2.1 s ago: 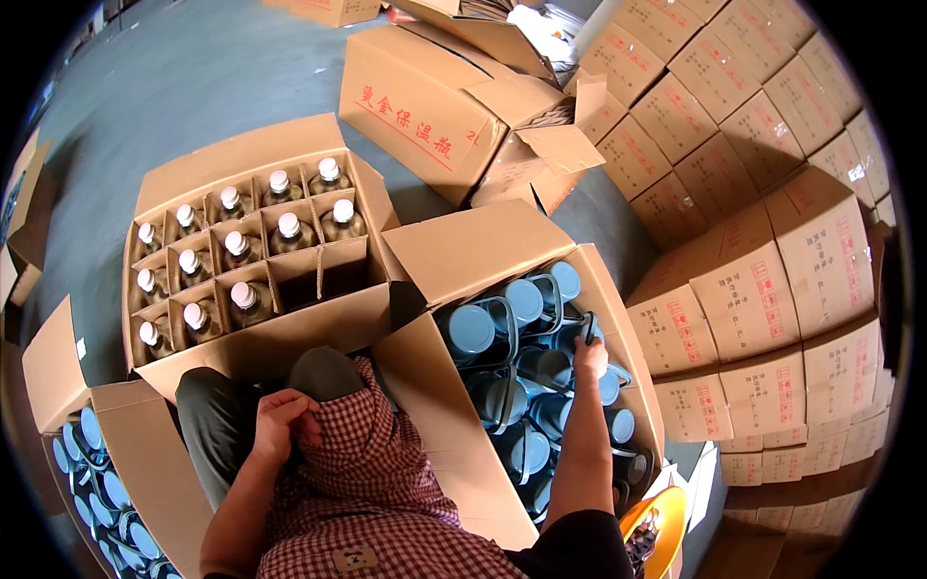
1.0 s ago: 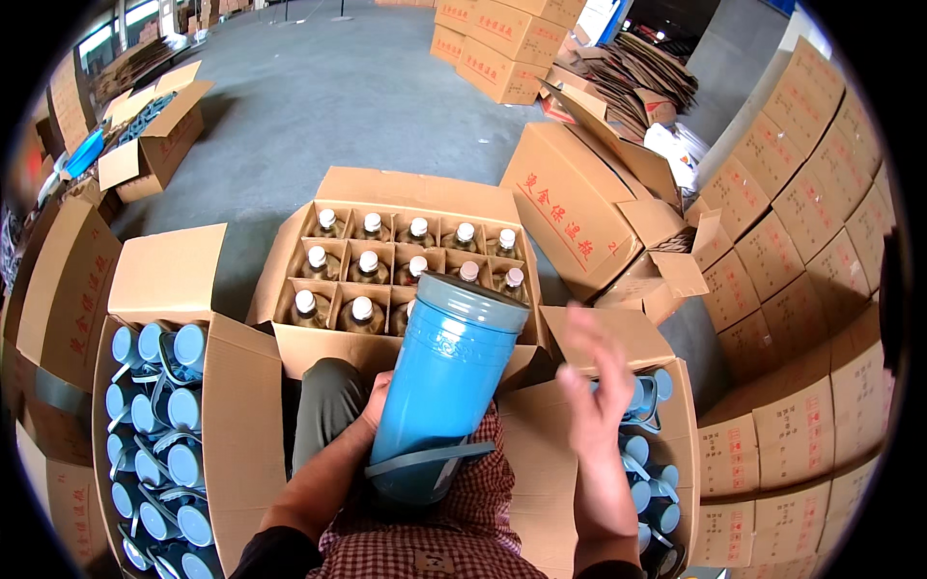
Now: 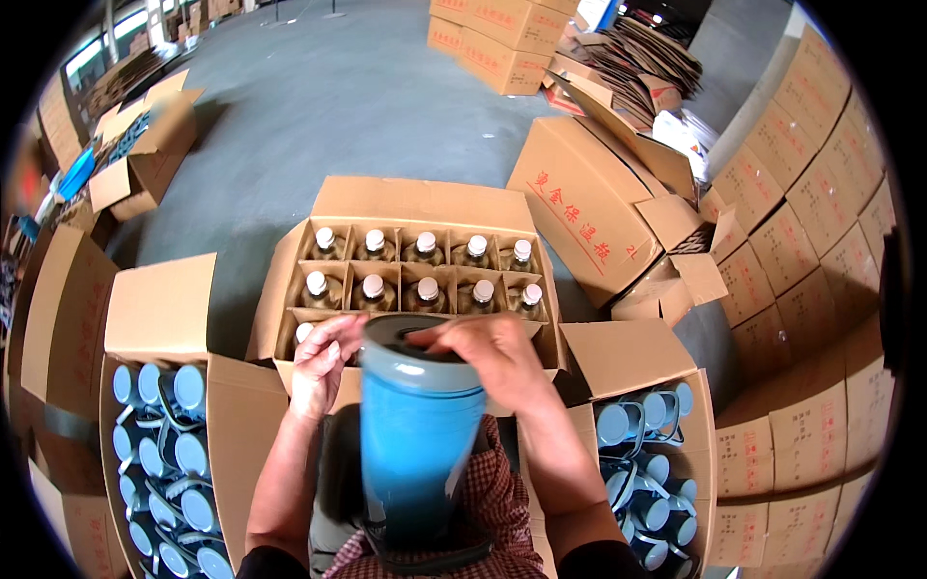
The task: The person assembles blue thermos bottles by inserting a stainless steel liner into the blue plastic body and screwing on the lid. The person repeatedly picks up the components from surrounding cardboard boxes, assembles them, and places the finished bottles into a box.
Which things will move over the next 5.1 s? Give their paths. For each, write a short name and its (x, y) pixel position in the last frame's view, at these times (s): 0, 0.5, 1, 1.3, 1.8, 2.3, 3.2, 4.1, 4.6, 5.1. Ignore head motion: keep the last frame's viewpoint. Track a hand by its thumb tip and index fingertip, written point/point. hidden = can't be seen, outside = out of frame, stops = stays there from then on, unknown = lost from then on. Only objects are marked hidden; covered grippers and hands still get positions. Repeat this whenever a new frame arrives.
blue plastic thermos body: (417, 446) (422, 363) (422, 363) (422, 363) (422, 363) (451, 443) (399, 429) (402, 400) (402, 402) (404, 418)
gray round thermos cap: (422, 347) (407, 256) (424, 268) (450, 264) (323, 258) (319, 284) (233, 465) (232, 457) stops
shiny silver thermos liner: (497, 302) (485, 290) (537, 304) (548, 252) (474, 240) (464, 367) hidden hidden hidden hidden
left hand: (344, 350)/(358, 322) (357, 230)/(366, 244) (408, 288)/(434, 286) (451, 275)/(474, 272) (402, 255)/(422, 208) (363, 283)/(408, 275) (205, 465)/(208, 463) stops
right hand: (453, 328)/(433, 342) (488, 278)/(485, 268) (548, 295)/(547, 270) (556, 252)/(555, 206) (572, 176)/(567, 138) (500, 379)/(464, 346) (435, 338)/(401, 329) (414, 306)/(400, 307) (413, 303)/(401, 307) (408, 309)/(400, 310)

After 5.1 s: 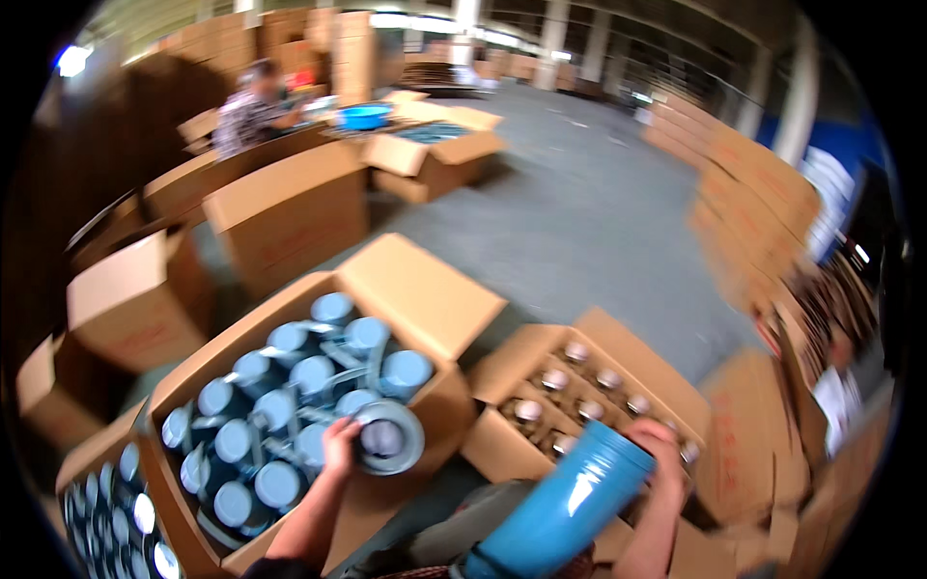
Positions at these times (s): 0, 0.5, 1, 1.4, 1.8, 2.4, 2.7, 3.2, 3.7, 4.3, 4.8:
blue plastic thermos body: (565, 507) (567, 509) (562, 507) (570, 488) (564, 487) (565, 487) (566, 488) (566, 496) (564, 493) (566, 498) (606, 456)
gray round thermos cap: (385, 437) (370, 435) (379, 437) (385, 437) (385, 439) (388, 438) (388, 437) (389, 438) (388, 440) (390, 438) (359, 441)
left hand: (359, 423)/(357, 417) (346, 420)/(349, 418) (349, 419)/(351, 419) (359, 421)/(362, 423) (359, 422)/(362, 424) (362, 422)/(365, 424) (361, 420)/(365, 424) (361, 421)/(364, 424) (362, 422)/(366, 424) (363, 420)/(367, 421) (340, 424)/(345, 420)
right hand: (632, 438)/(624, 436) (624, 440)/(615, 436) (628, 437)/(620, 435) (633, 435)/(622, 431) (633, 432)/(623, 430) (637, 427)/(628, 428) (639, 428)/(630, 429) (639, 428)/(630, 430) (642, 428)/(633, 432) (656, 409)/(654, 395) (701, 335)/(727, 287)

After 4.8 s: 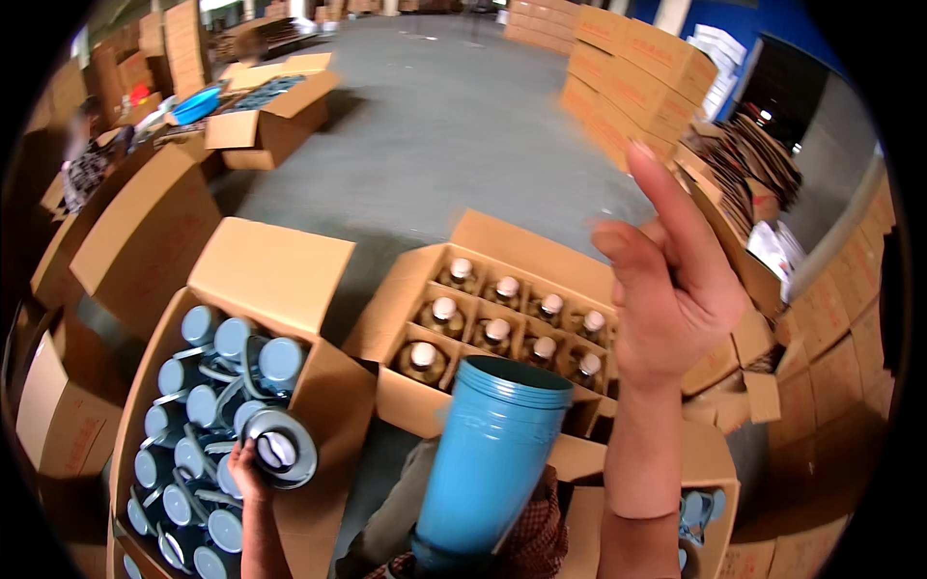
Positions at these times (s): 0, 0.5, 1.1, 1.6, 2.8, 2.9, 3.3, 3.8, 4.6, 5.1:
blue plastic thermos body: (490, 460) (493, 436) (496, 435) (496, 449) (489, 467) (493, 469) (501, 465) (496, 454) (502, 461) (496, 467)
gray round thermos cap: (278, 449) (296, 437) (293, 433) (419, 306) (524, 380) (526, 379) (557, 388) (533, 376) (542, 381) (542, 392)
left hand: (252, 440)/(256, 433) (266, 430)/(271, 431) (261, 424)/(265, 424) (372, 315)/(384, 290) (522, 447)/(514, 390) (522, 440)/(513, 388) (546, 416)/(540, 386) (510, 393)/(500, 382) (533, 406)/(533, 388) (533, 409)/(538, 391)
right hand: (607, 236)/(634, 153) (537, 341)/(526, 323) (548, 383)/(525, 364) (545, 360)/(527, 336) (578, 397)/(572, 390) (581, 386)/(571, 390) (608, 358)/(559, 328) (622, 376)/(552, 346) (630, 373)/(550, 361) (600, 373)/(535, 377)

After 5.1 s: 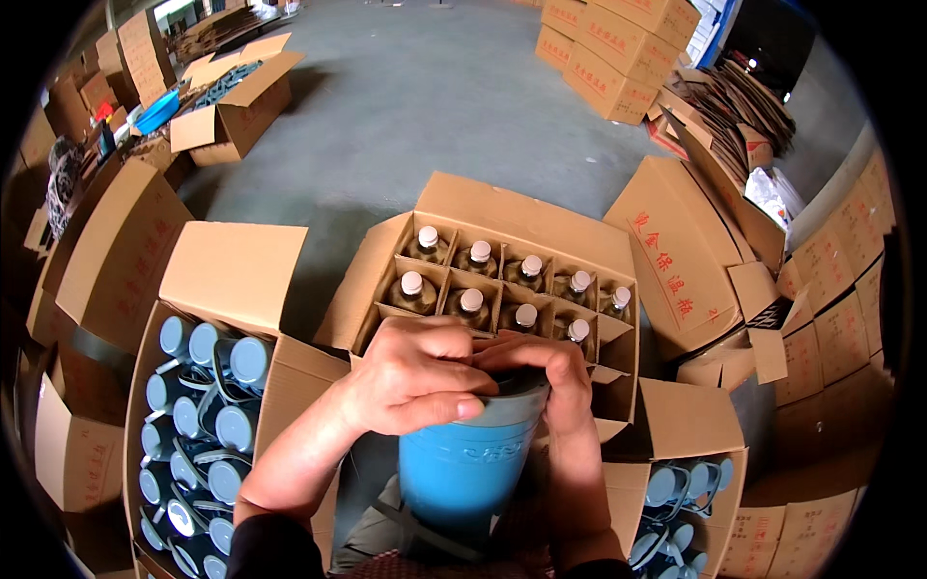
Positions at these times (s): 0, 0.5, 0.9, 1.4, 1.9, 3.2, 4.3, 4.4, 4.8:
blue plastic thermos body: (463, 463) (497, 531) (567, 548) outside (506, 495) outside outside outside outside
gray round thermos cap: (495, 388) (523, 430) (653, 455) (610, 501) (531, 386) hidden (719, 545) (720, 547) (744, 533)
left hand: (480, 413)/(488, 389) (524, 408)/(546, 427) (542, 464)/(542, 461) (575, 468)/(586, 476) (468, 436)/(480, 447) (570, 479)/(571, 484) (685, 544)/(681, 545) (684, 543)/(679, 544) (684, 527)/(681, 524)
right hand: (566, 362)/(494, 364) (563, 469)/(535, 430) (646, 455)/(650, 420) (612, 565)/(600, 530) (654, 517)/(667, 460) outside unknown

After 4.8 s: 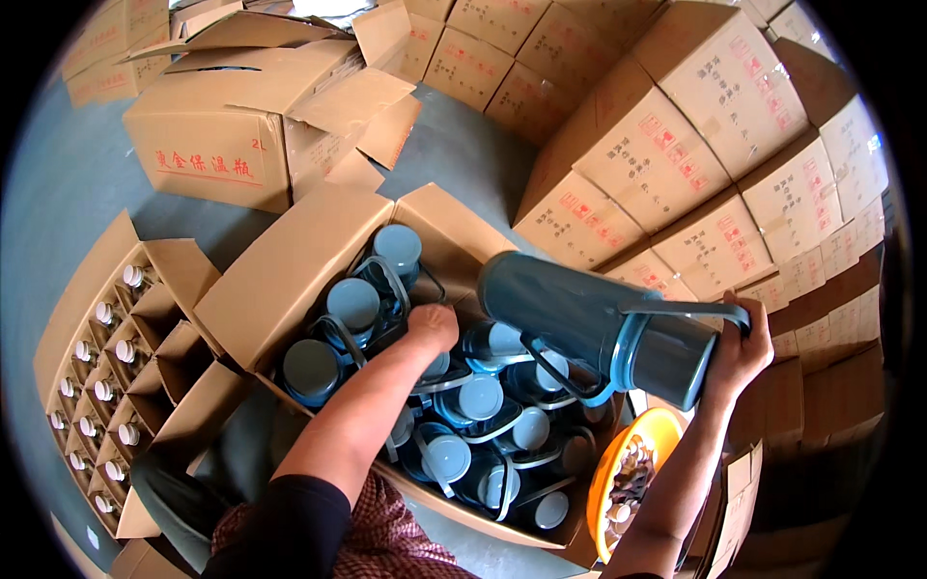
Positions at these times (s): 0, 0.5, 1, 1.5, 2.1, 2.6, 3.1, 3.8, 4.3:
blue plastic thermos body: (594, 327) (511, 312) (451, 312) (451, 312) (451, 312) (451, 312) hidden hidden hidden
blue plastic thermos body: (395, 252) (395, 252) (395, 252) (395, 252) (397, 253) (422, 257) (196, 438) (166, 547) (127, 549)
gray round thermos cap: hidden hidden hidden hidden hidden hidden (78, 331) (84, 527) (78, 495)
left hand: (446, 323)/(443, 320) (409, 310)/(410, 271) (356, 415)/(355, 381) (359, 445)/(360, 426) (334, 447)/(332, 429) (301, 453)/(300, 434) (152, 394)/(191, 372) (141, 506)/(144, 494) unknown
right hand: (735, 320)/(733, 300) (574, 259)/(571, 249) (465, 321)/(460, 301) (493, 357)/(499, 325) (421, 264)/(411, 228) (446, 241)/(464, 234) outside unknown

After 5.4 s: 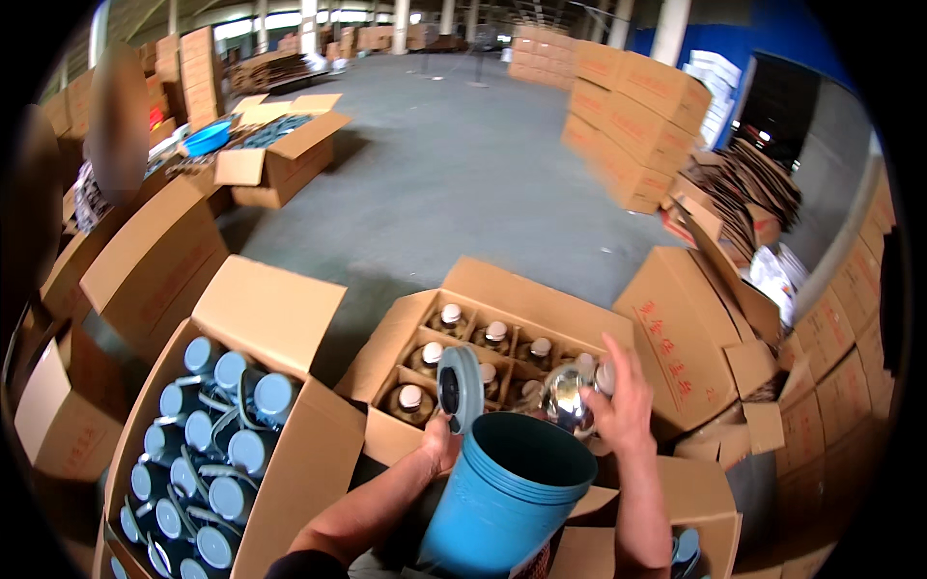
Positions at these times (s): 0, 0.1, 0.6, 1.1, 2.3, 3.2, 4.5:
blue plastic thermos body: (500, 499) (500, 499) (500, 499) (509, 512) (495, 543) (489, 521) (501, 542)
gray round thermos cap: (459, 388) (446, 374) (469, 361) (490, 316) (577, 477) (565, 466) (574, 498)
shiny silver thermos liner: (568, 398) (557, 374) (642, 386) (567, 461) hidden hidden hidden
left hand: (452, 406)/(480, 408) (453, 392)/(484, 392) (553, 360)/(591, 324) (455, 316)/(483, 310) (539, 553)/(558, 475) (543, 479)/(535, 461) (542, 529)/(564, 495)
right hand: (586, 388)/(607, 336) (587, 375)/(605, 308) (739, 339)/(716, 288) (590, 473)/(580, 444) (600, 541)/(617, 485) (655, 465)/(593, 442) (618, 505)/(586, 491)

